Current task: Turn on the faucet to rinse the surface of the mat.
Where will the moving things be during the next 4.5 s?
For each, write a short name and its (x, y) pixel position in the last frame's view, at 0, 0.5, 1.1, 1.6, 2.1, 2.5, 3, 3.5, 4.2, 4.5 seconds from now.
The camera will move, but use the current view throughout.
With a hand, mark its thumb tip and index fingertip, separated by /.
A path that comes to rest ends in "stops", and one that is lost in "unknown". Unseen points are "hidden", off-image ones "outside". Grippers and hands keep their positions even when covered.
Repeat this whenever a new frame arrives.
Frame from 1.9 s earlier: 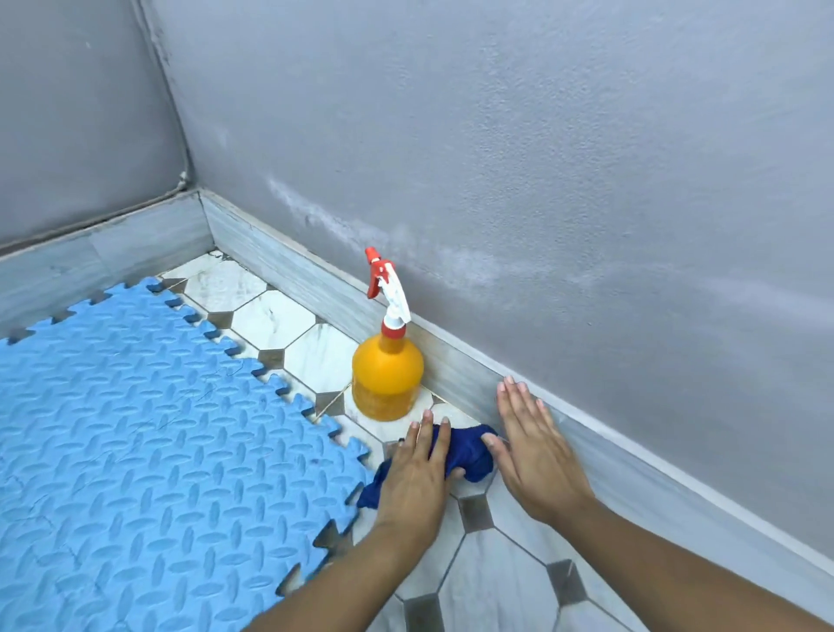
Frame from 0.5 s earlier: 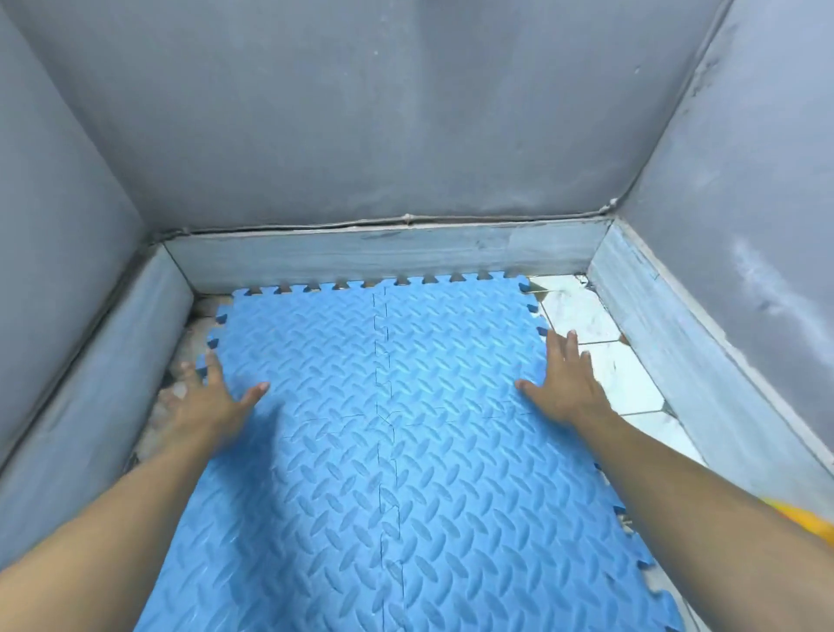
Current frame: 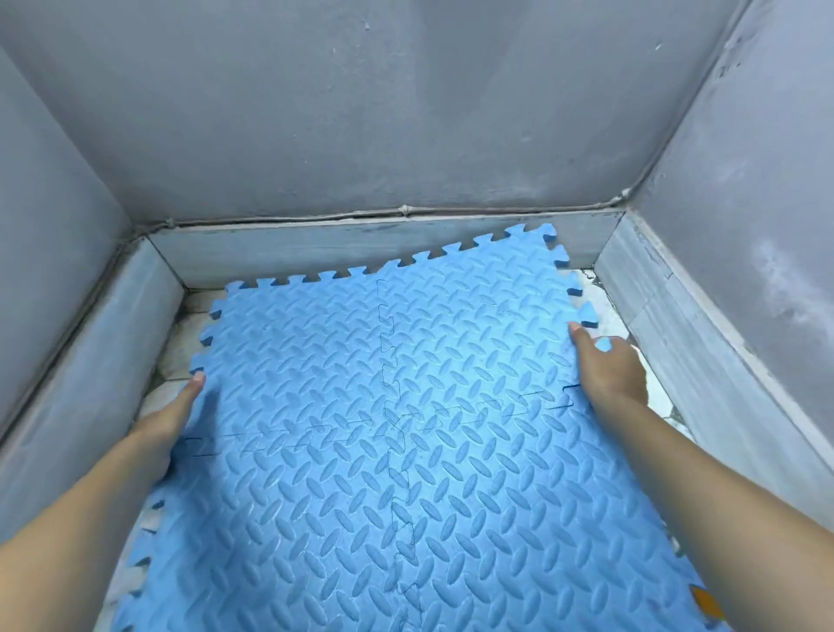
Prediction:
blue interlocking foam mat: (395, 430) (418, 260) (423, 233) (436, 255) (449, 260) (455, 268) (456, 286) (431, 266) (420, 287) (417, 287)
left hand: (211, 368)/(183, 398) (124, 110)/(130, 197) (157, 106)/(170, 178) (152, 104)/(154, 156) (198, 98)/(193, 156) (221, 106)/(226, 124) (225, 129)/(225, 167) (174, 66)/(168, 105) (230, 132)/(109, 64) (222, 129)/(156, 51)
right hand: (576, 322)/(591, 349) (772, 114)/(709, 177) outside outside (511, 40)/outside (304, 62)/(294, 1) (391, 104)/(419, 49) (546, 127)/(586, 90) (386, 326)/(378, 261) (370, 315)/(347, 256)

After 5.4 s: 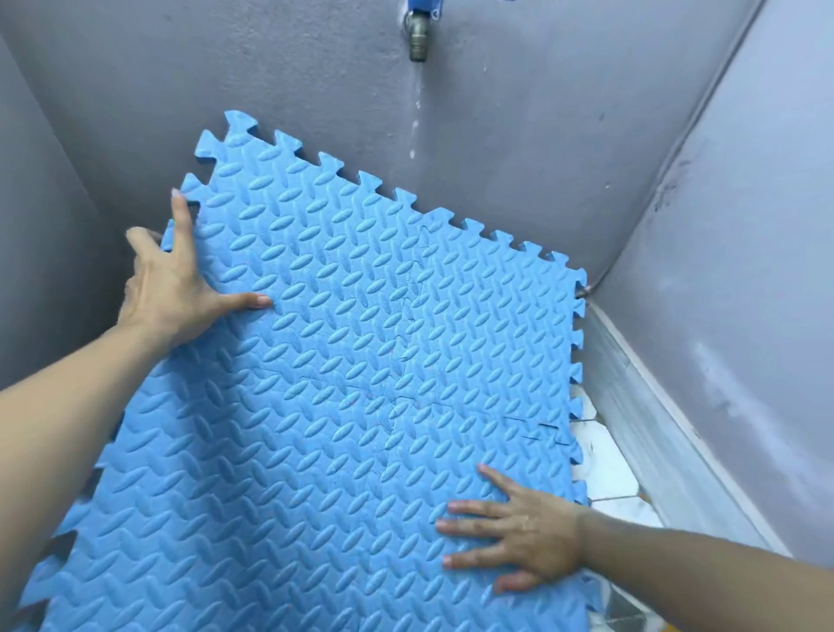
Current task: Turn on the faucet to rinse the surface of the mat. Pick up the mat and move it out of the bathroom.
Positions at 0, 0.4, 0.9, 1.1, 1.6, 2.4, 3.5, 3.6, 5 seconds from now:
blue interlocking foam mat: (378, 397) (380, 395) (390, 351) (394, 352) (400, 349) (396, 356) (400, 369) (397, 372) outside
blue faucet lever handle: (425, 5) (425, 5) (425, 5) (425, 5) (425, 5) outside stops
left hand: (274, 299)/(178, 187) (266, 297)/(142, 183) (269, 278)/(126, 197) (267, 277)/(125, 196) (265, 274)/(120, 195) (266, 275)/(129, 201) (237, 377)/(216, 404) (221, 364)/(161, 397) (497, 319)/(370, 384)
right hand: (493, 575)/(451, 548) (538, 356)/(561, 380) (485, 335)/(535, 315) (363, 548)/(318, 518) (463, 235)/(493, 176) (459, 122)/outside (571, 367)/(601, 370) (571, 377)/(601, 383) (737, 498)/(794, 507)

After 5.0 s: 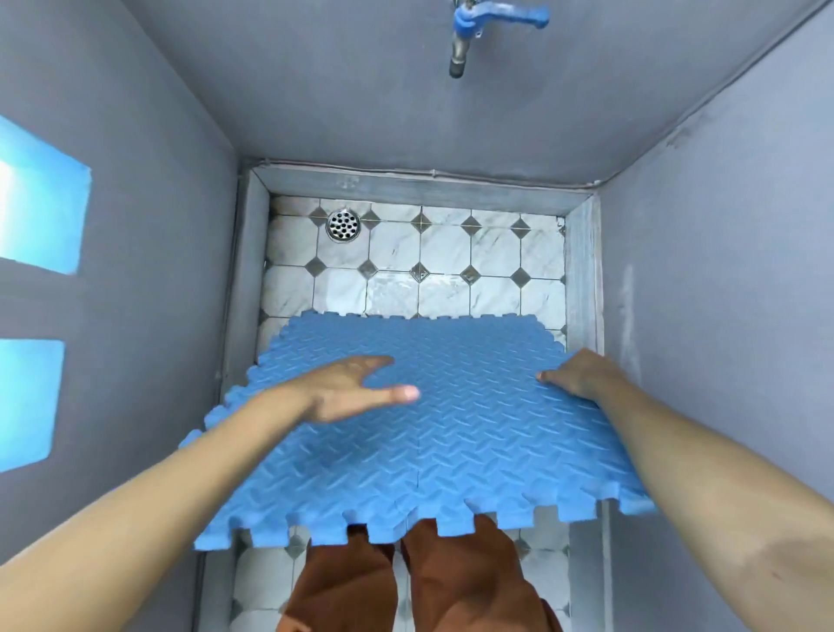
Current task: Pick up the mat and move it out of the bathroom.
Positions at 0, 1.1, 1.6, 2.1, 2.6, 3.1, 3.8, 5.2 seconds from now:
blue interlocking foam mat: (424, 410) (419, 425) outside hidden hidden outside outside outside
left hand: (412, 391)/(395, 351) (431, 486)/(478, 427) outside outside outside outside outside outside
right hand: (530, 378)/(565, 378) (560, 438)/(589, 408) outside outside outside outside outside outside

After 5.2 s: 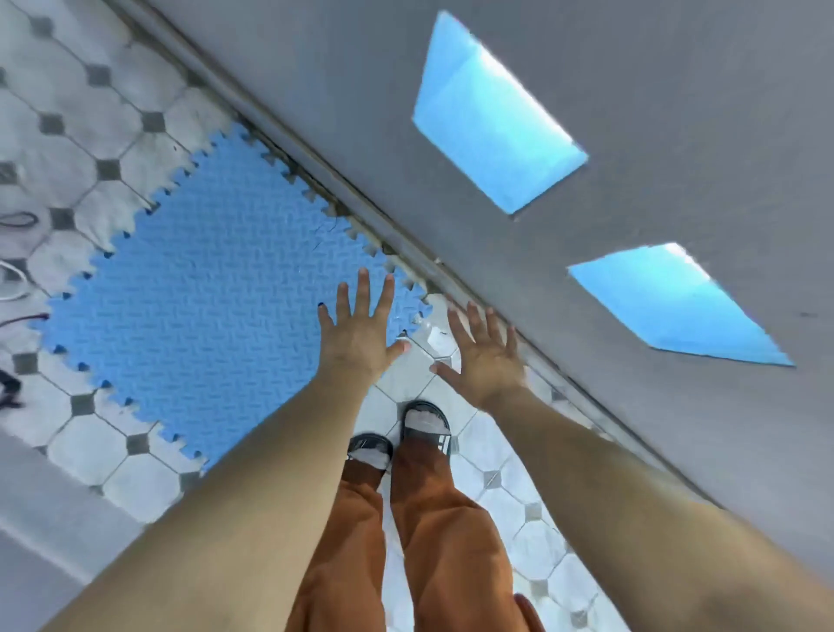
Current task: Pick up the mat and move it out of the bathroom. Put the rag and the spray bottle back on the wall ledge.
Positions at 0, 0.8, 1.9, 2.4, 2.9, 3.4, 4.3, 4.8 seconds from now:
left hand: (410, 338)/(387, 272) outside outside outside outside outside unknown
right hand: (433, 359)/(454, 305) outside outside outside outside outside unknown

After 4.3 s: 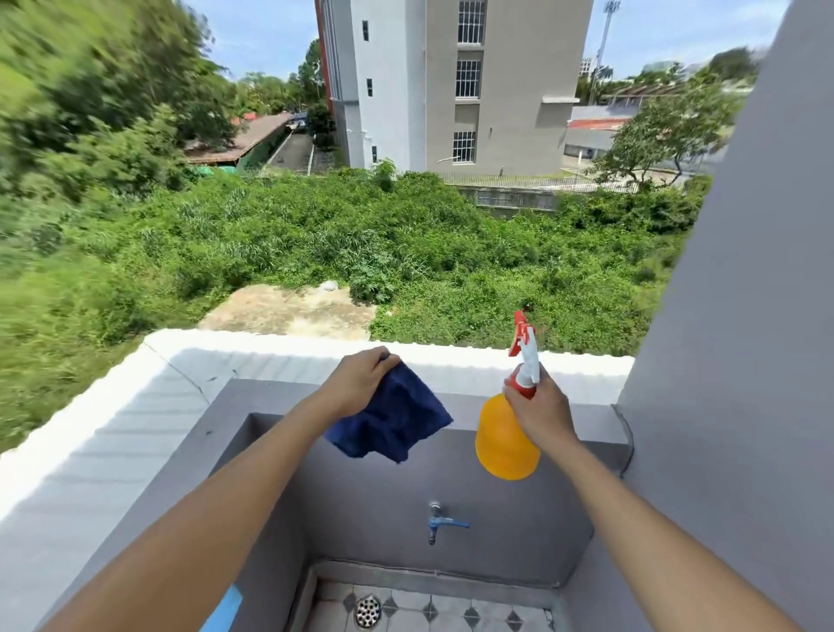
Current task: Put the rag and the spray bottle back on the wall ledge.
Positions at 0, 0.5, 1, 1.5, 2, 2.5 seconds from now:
dark blue rag: (391, 417) (398, 404) (395, 401) (405, 412) (400, 402) (392, 406)
orange spray bottle with red and white trigger: (511, 424) (486, 390) (469, 376) stops
left hand: (394, 354)/(388, 377) (406, 373)/(402, 378) (422, 387)/(408, 383) (413, 382)/(406, 372) (384, 374)/(385, 384) (418, 403)/(410, 390)
right hand: (507, 384)/(512, 380) (484, 363)/(488, 360) (466, 355)/(476, 352) (469, 359)/(478, 355) stops

